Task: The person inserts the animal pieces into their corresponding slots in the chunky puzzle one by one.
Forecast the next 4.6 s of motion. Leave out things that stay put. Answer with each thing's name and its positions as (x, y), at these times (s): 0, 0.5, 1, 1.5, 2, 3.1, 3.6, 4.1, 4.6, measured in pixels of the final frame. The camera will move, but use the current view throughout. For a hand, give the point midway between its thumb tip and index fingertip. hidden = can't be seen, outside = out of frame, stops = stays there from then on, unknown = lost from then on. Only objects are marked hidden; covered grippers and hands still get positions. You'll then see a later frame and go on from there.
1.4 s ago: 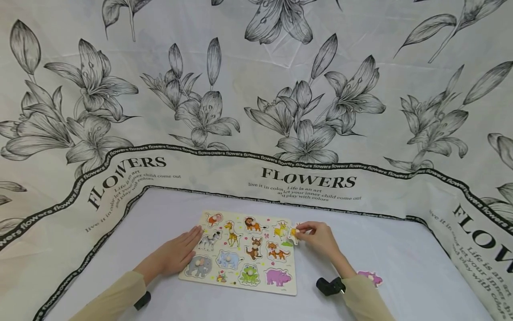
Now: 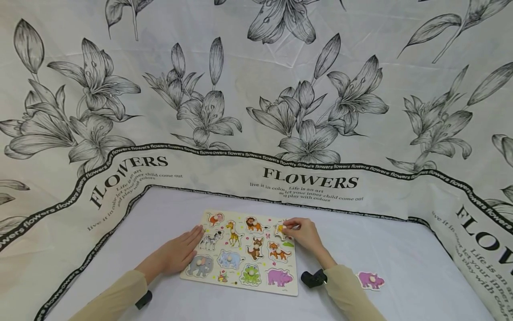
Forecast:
right hand: (291, 227) (288, 228) (289, 228) (289, 229) (289, 230) (299, 237) (313, 241) (323, 250) (336, 255)

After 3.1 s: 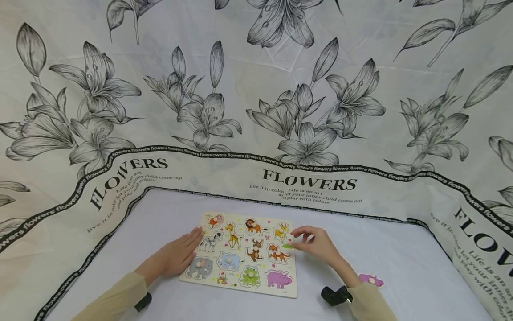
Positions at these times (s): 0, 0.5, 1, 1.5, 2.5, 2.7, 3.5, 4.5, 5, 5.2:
right hand: (299, 239) (312, 243) (322, 252) (335, 257) (361, 261) (366, 263) (378, 277) stops

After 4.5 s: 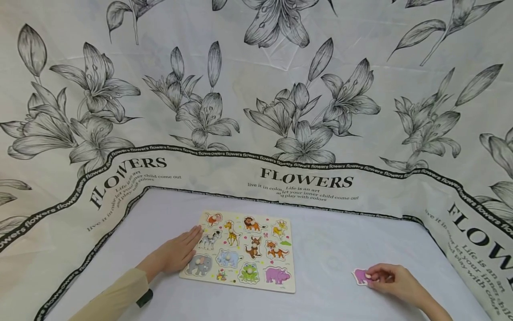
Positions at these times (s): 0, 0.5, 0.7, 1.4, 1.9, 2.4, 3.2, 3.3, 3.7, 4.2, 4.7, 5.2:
purple hippo puzzle piece: (365, 277) (364, 277) (365, 277) (365, 277) (363, 275) (354, 272) (331, 268) (326, 267) (317, 266) (305, 267) (294, 268) (287, 268)
right hand: (374, 277) (373, 275) (372, 275) (372, 275) (370, 272) (361, 269) (338, 264) (334, 265) (325, 264) (313, 266) (302, 267) (295, 267)

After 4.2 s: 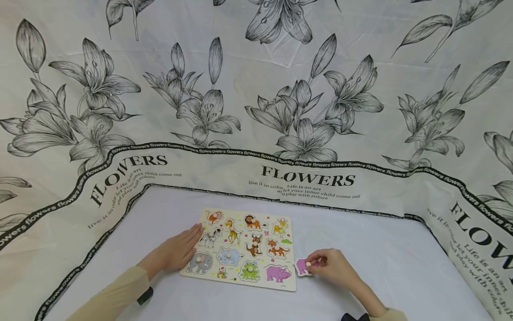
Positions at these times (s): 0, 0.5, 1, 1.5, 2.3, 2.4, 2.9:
purple hippo puzzle piece: (306, 267) (295, 268) (288, 268) (282, 270) (277, 272) (277, 272) hidden
right hand: (313, 264) (303, 266) (296, 266) (290, 267) (284, 270) (284, 270) unknown

